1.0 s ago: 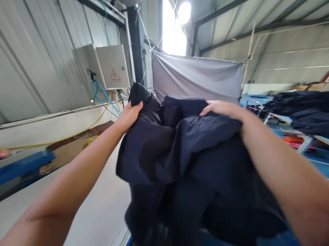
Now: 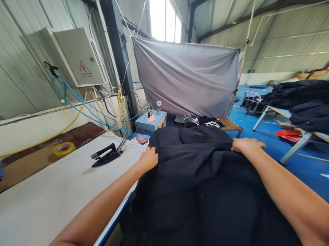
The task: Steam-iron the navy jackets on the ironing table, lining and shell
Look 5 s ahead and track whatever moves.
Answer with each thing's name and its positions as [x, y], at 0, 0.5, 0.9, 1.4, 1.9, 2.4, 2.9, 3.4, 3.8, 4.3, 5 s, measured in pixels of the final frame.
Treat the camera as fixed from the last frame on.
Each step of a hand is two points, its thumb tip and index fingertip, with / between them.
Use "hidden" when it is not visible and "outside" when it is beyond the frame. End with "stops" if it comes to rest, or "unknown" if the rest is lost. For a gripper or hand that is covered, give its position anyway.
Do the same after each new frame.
navy padded jacket: [198, 191] [205, 187] [201, 181] [197, 179] [195, 173] hidden hidden hidden hidden hidden hidden
left hand: [160, 155]/[157, 148] [173, 152]/[167, 144] [174, 151]/[170, 145] [179, 173]/[178, 159] [176, 166]/[175, 154] [95, 178]/[91, 166] unknown
right hand: [224, 143]/[230, 141] [222, 160]/[228, 152] [219, 162]/[224, 156] [207, 153]/[208, 146] [203, 144]/[204, 140] [114, 153]/[115, 147] unknown

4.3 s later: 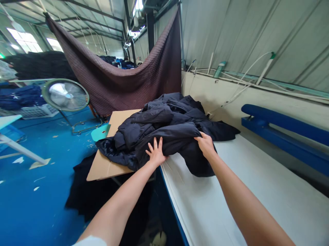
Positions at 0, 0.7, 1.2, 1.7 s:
navy jacket with black fleece lining: [180, 142] [224, 133] [198, 152] [181, 165]
left hand: [168, 158]/[162, 138] [188, 134]/[186, 120] [170, 152]/[165, 132] [165, 139]/[167, 136]
right hand: [195, 136]/[193, 131] [316, 126]/[326, 117] unknown

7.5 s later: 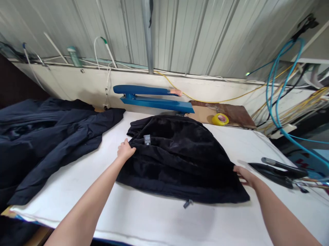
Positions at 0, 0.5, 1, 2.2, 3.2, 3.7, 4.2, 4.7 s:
left hand: [134, 148]/[128, 140] [146, 145]/[146, 134] [177, 165]/[181, 159] [225, 201]/[227, 201] [238, 198]/[234, 183] [252, 214]/[249, 201] [242, 207]/[238, 206] [244, 210]/[240, 195]
right hand: [231, 164]/[230, 165] [211, 141]/[212, 141] [230, 162]/[229, 166] [237, 189]/[234, 186] [242, 187]/[239, 190] [249, 191]/[244, 187] [242, 191]/[236, 179] [240, 200]/[240, 183]

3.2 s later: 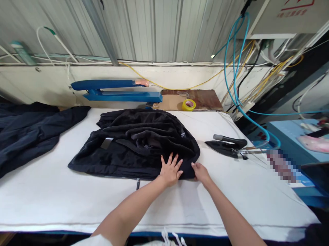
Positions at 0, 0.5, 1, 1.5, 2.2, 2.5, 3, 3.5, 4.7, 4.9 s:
black steam iron with blue hoses: [226, 146] [226, 146] [226, 146] [226, 146] [226, 146] [226, 146] [226, 167] [188, 171] [179, 175] [174, 172]
left hand: [183, 172]/[184, 159] [190, 183]/[193, 173] [188, 179]/[187, 179] [188, 181]/[188, 169] unknown
right hand: [193, 162]/[192, 166] [196, 165]/[195, 162] [191, 166]/[189, 156] [189, 174]/[193, 159] [195, 166]/[192, 157] [219, 143]/[224, 134] [217, 162]/[222, 159] [175, 170]/[183, 166] [168, 174]/[172, 167] [160, 170]/[166, 164]

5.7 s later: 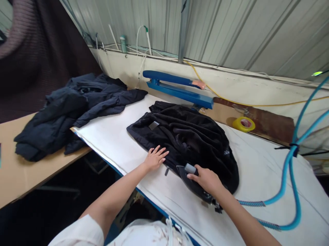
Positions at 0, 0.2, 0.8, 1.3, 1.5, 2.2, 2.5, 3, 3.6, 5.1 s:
navy jacket with black fleece lining: [185, 142] [184, 142] [174, 132] [170, 131] [174, 132] [169, 131] [164, 129] [168, 132] [164, 131] [164, 129]
black steam iron with blue hoses: [197, 182] [191, 176] [171, 159] [154, 148] [153, 144] [138, 140] [138, 139] [135, 139] [128, 132] [131, 136]
left hand: [164, 159]/[169, 152] [160, 154]/[164, 148] [132, 129]/[134, 121] [133, 130]/[137, 130] [137, 134]/[141, 132] [132, 123]/[132, 124] [128, 126]/[130, 121] [128, 129]/[135, 124] [123, 130]/[127, 124] [106, 123]/[111, 120]
right hand: [189, 174]/[194, 171] [182, 167]/[188, 164] [167, 155]/[173, 153] [150, 145]/[157, 143] [149, 140]/[157, 140] [134, 136]/[143, 137] [135, 136]/[143, 135] [133, 137]/[140, 135] [125, 128]/[134, 127] [129, 131]/[138, 132]

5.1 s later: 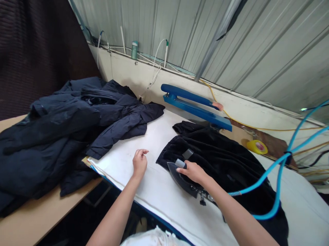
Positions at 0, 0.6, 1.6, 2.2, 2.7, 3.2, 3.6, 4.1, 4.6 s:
navy jacket with black fleece lining: [226, 169] [226, 169] [226, 169] [226, 169] [223, 169] [223, 169] [224, 169] [220, 170] [218, 167]
black steam iron with blue hoses: [186, 178] [182, 174] [177, 168] [173, 168] [197, 186] [196, 181] [191, 179] [188, 182] [208, 188]
left hand: [143, 157]/[148, 152] [155, 151]/[155, 149] [168, 137]/[168, 138] [168, 136]/[169, 137] [163, 158]/[158, 156] [158, 163]/[155, 163] stops
right hand: [177, 169]/[184, 168] [173, 164]/[179, 165] [168, 159]/[174, 160] [163, 161]/[169, 161] [189, 178]/[193, 176] [187, 175]/[192, 173] [180, 172]/[186, 170] [180, 177]/[185, 173] [198, 182]/[203, 179]

